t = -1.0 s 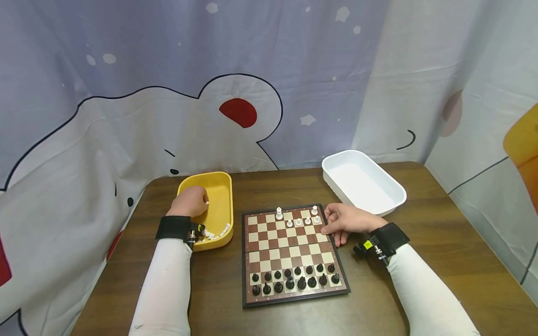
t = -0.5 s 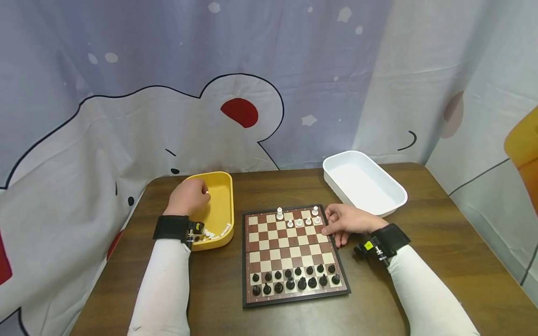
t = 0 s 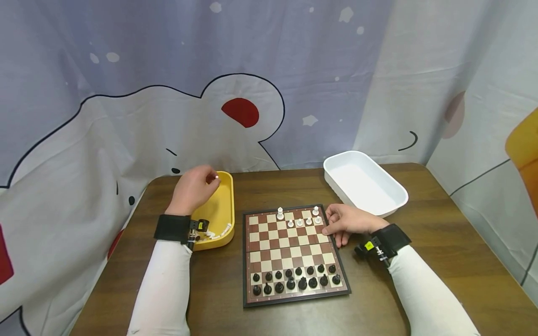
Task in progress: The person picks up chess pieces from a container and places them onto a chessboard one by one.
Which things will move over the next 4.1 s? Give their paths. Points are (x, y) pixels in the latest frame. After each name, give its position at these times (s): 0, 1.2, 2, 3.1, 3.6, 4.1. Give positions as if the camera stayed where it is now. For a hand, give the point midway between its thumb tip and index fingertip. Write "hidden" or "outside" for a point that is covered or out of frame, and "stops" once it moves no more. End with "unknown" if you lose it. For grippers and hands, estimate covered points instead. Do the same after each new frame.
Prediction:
white chess pawn: (217, 177) (258, 191) (271, 206) hidden hidden hidden
left hand: (216, 180) (258, 194) (270, 207) (280, 223) stops

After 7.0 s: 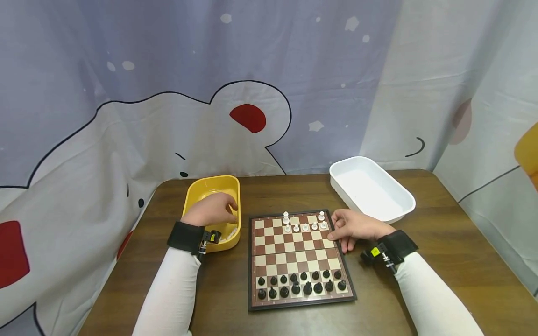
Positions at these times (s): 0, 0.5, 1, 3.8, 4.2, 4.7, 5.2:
left hand: (235, 216) (235, 225) (231, 222) (223, 210) (226, 198) (233, 188) (239, 184)

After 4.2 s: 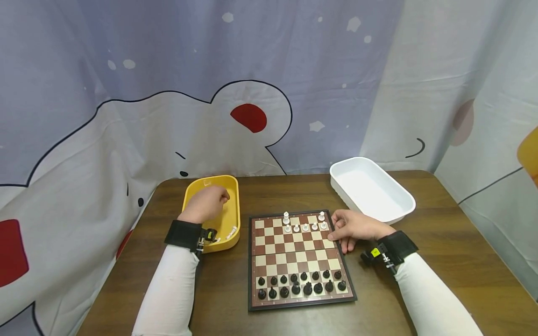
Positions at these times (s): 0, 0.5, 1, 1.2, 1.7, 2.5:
white chess knight: hidden hidden (239, 185) (244, 184) (253, 187) (276, 189)
left hand: (226, 198) (233, 187) (239, 183) (243, 184) (252, 184) (276, 187)

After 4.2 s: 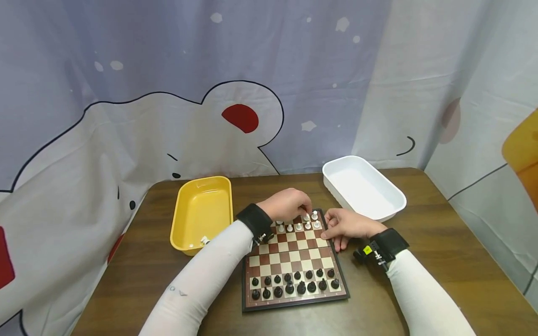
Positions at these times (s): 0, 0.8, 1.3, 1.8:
left hand: (305, 213) (305, 212) (304, 212) (294, 200)

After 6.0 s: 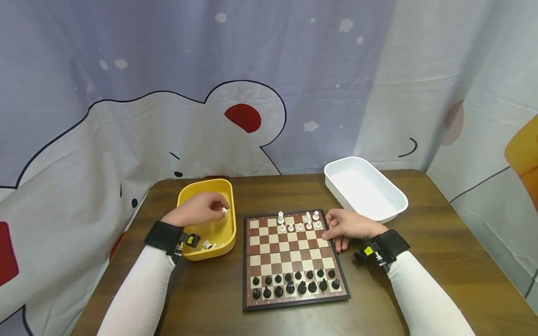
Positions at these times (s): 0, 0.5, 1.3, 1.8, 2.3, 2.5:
tall white chess piece: (224, 210) (226, 202) (241, 197) (250, 197) (256, 203) (260, 205)
left hand: (224, 212) (225, 204) (243, 198) (253, 199) (257, 206) (261, 207)

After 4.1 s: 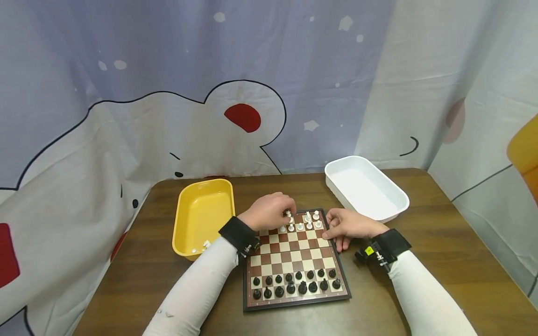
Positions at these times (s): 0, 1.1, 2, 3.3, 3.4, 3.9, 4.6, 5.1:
left hand: (289, 214) (290, 215) (246, 195) (214, 235) (215, 237) (213, 241) (206, 241) (209, 243)

